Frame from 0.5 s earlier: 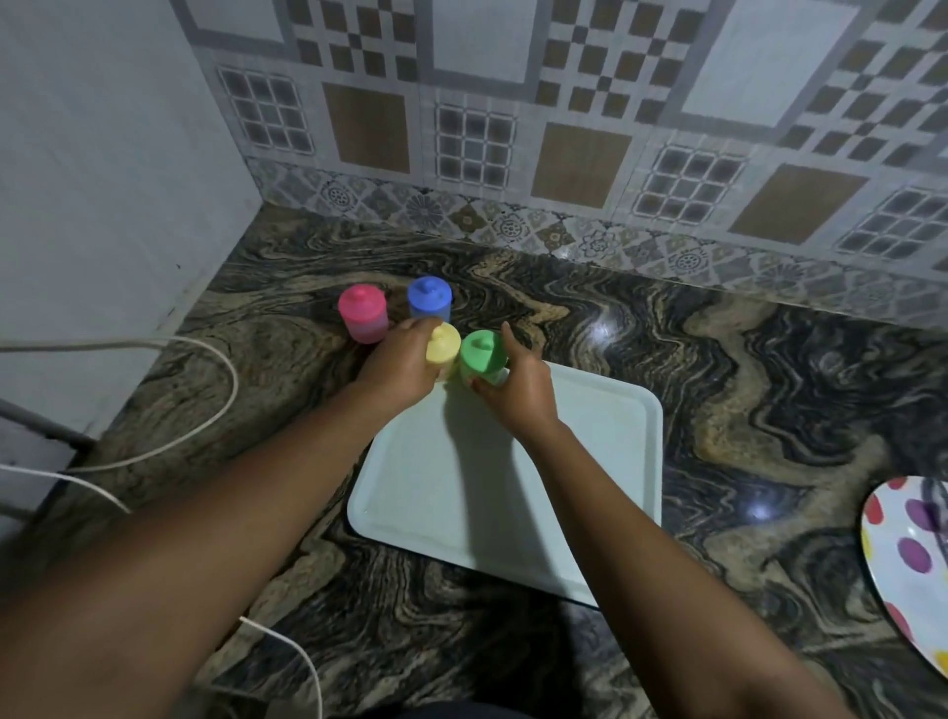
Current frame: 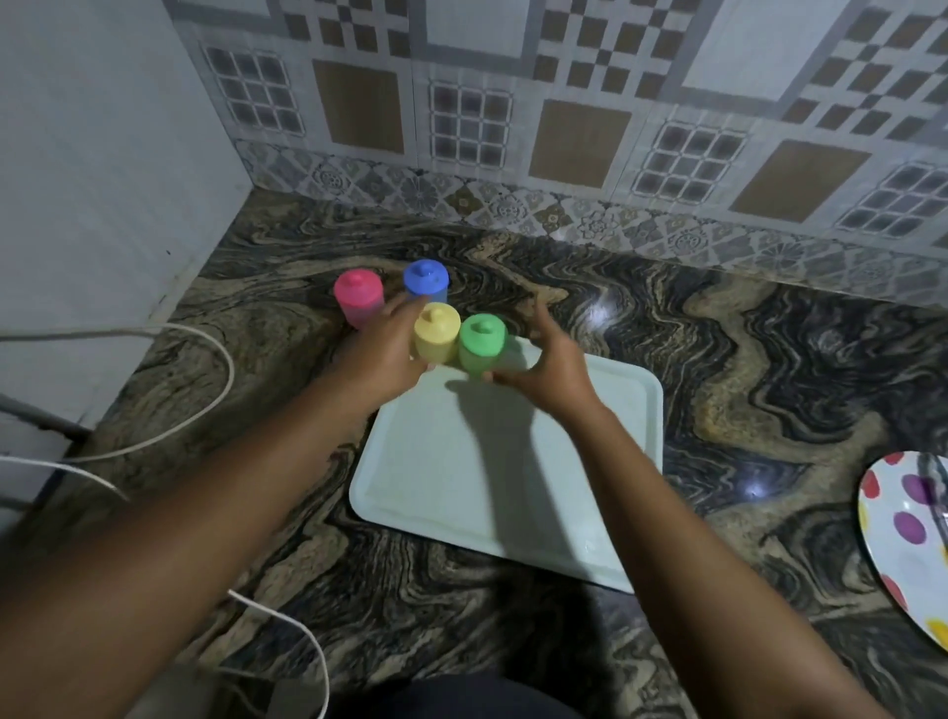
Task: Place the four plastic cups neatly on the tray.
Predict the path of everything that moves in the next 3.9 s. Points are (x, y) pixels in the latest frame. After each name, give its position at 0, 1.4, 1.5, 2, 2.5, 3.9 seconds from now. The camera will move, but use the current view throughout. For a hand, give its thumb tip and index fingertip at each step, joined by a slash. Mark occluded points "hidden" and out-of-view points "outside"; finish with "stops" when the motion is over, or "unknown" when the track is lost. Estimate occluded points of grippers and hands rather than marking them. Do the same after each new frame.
pink plastic cup: (360, 297) (387, 234) (417, 221) (552, 338) (541, 355) (535, 315)
blue plastic cup: (427, 282) (446, 235) (477, 227) (592, 347) (574, 363) (583, 328)
pale green tray: (507, 457) (507, 457) (507, 457) (507, 457) (507, 457) (516, 412)
left hand: (431, 364)/(428, 301) (387, 259)/(383, 206) (420, 245)/(415, 187) (562, 364)/(559, 310) (539, 371)/(543, 333) (393, 376)/(393, 360)
right hand: (485, 378)/(542, 298) (432, 245)/(461, 242) (460, 237)/(492, 234) (570, 366)/(597, 357) (560, 386)/(578, 348) (646, 444)/(655, 426)

